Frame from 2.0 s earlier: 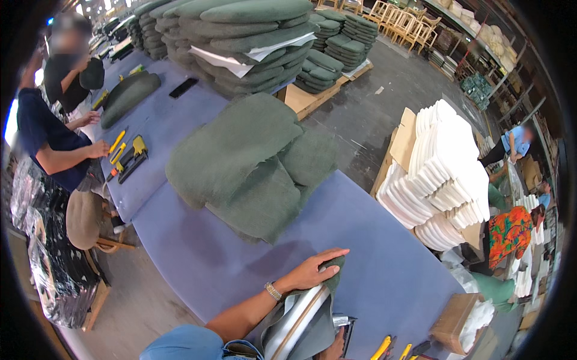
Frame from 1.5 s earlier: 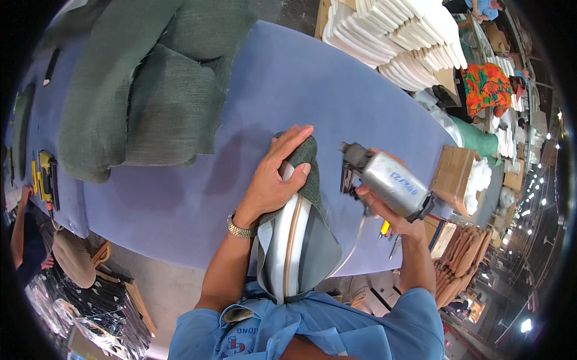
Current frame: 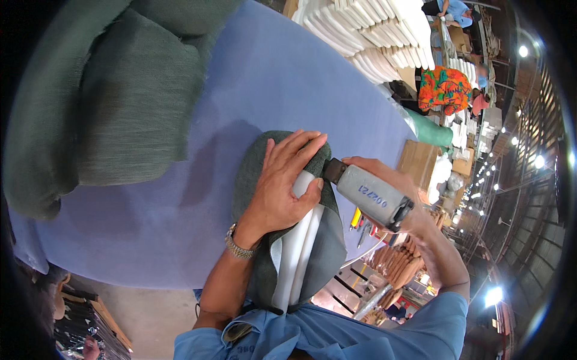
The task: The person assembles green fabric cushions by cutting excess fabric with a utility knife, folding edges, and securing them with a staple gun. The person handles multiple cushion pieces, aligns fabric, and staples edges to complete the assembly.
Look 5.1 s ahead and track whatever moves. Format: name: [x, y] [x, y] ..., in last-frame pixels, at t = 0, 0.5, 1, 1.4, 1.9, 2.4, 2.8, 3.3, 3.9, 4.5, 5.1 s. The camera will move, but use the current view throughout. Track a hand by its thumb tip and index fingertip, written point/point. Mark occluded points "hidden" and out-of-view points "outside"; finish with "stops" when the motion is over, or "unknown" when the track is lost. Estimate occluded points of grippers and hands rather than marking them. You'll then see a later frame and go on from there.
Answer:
green fabric-covered cushion: [287, 225] [279, 215] [290, 200] [285, 197] [289, 200] [253, 199] [236, 233] outside outside outside outside
silver pneumatic staple gun: [368, 193] [365, 192] [365, 187] [361, 186] [369, 179] [368, 211] [328, 248] stops
left hand: [316, 185]/[323, 140] [318, 103]/[313, 124] [324, 115]/[310, 133] [329, 117]/[316, 135] [329, 118]/[318, 136] [307, 106]/[281, 111] [291, 129]/[232, 111] outside outside outside outside
right hand: [360, 217]/[349, 160] [348, 187]/[342, 155] [356, 181]/[349, 152] [352, 176]/[344, 147] [363, 183]/[353, 156] [334, 197]/[342, 173] [329, 198]/[331, 179] outside unknown

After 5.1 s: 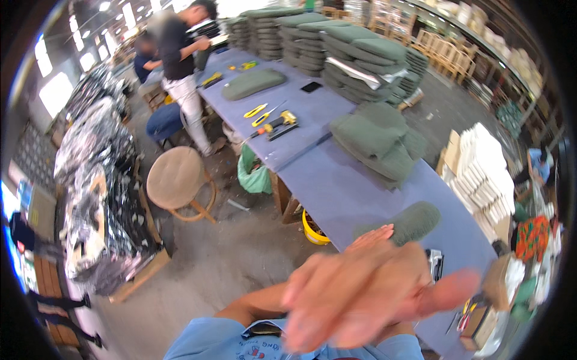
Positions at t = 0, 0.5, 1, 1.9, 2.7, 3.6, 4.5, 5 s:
green fabric-covered cushion: [403, 227] [432, 211] [425, 205] [385, 204] [373, 234] [386, 249] [382, 244] [382, 242]
left hand: [386, 264]/[392, 230] [428, 227]/[431, 199] [419, 212]/[416, 186] [373, 211]/[363, 189] [376, 256]/[366, 231] [367, 238]/[357, 232] [381, 232]/[367, 235] [377, 234]/[365, 236]

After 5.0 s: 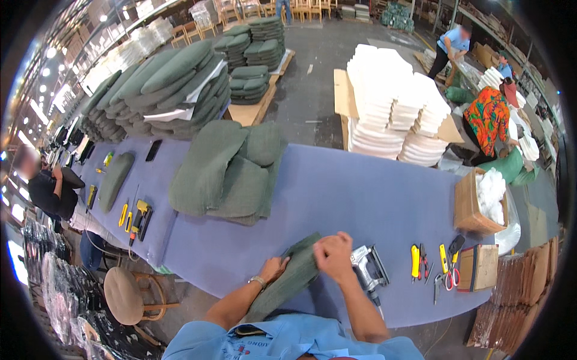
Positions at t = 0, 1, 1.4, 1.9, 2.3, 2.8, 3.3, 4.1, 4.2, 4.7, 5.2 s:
green fabric-covered cushion: [288, 277] [302, 273] [298, 246] [277, 277] [258, 280] [265, 285] [306, 275] [307, 266] [308, 265] [315, 256] [311, 265]
left hand: [290, 259]/[282, 264] [315, 232]/[308, 232] [260, 235]/[246, 217] [279, 245]/[261, 217] [239, 291]/[218, 268] [243, 328]/[227, 314] [296, 308]/[279, 286] [300, 289]/[280, 270] [301, 287]/[280, 268] [326, 249]/[306, 235] [316, 261]/[300, 237]
right hand: [317, 247]/[319, 249] [351, 232]/[336, 236] [310, 239]/[302, 215] [279, 280]/[275, 239] [296, 233]/[291, 234] [295, 201]/[290, 212] [318, 211]/[317, 217] [312, 214]/[311, 220] [315, 203]/[314, 210] [324, 201]/[318, 208] [325, 196]/[321, 204]

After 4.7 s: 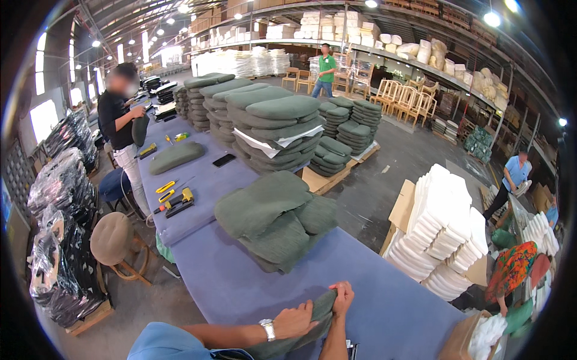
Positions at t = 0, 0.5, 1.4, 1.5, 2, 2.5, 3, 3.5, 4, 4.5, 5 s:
green fabric-covered cushion: [305, 324] [295, 330] [294, 329] [295, 329] [281, 334] [287, 332] [291, 332] [297, 328] [293, 331] [287, 327] [275, 319]
left hand: [318, 323]/[309, 303] [303, 328]/[303, 302] [268, 349]/[261, 326] [269, 348]/[262, 326] [268, 350]/[262, 327] [270, 350]/[263, 326] [272, 351]/[266, 328] [271, 352]/[268, 329] [259, 358]/[258, 333] [250, 346]/[243, 321] [258, 328]/[245, 299]
right hand: [340, 285]/[332, 288] [343, 282]/[335, 287] [348, 284]/[341, 289] [347, 284]/[341, 288] [296, 319]/[296, 320] [317, 310]/[314, 310] [335, 299]/[331, 299] [349, 288]/[343, 291] [354, 287]/[347, 291] [362, 276]/[352, 282] [338, 297]/[331, 307]

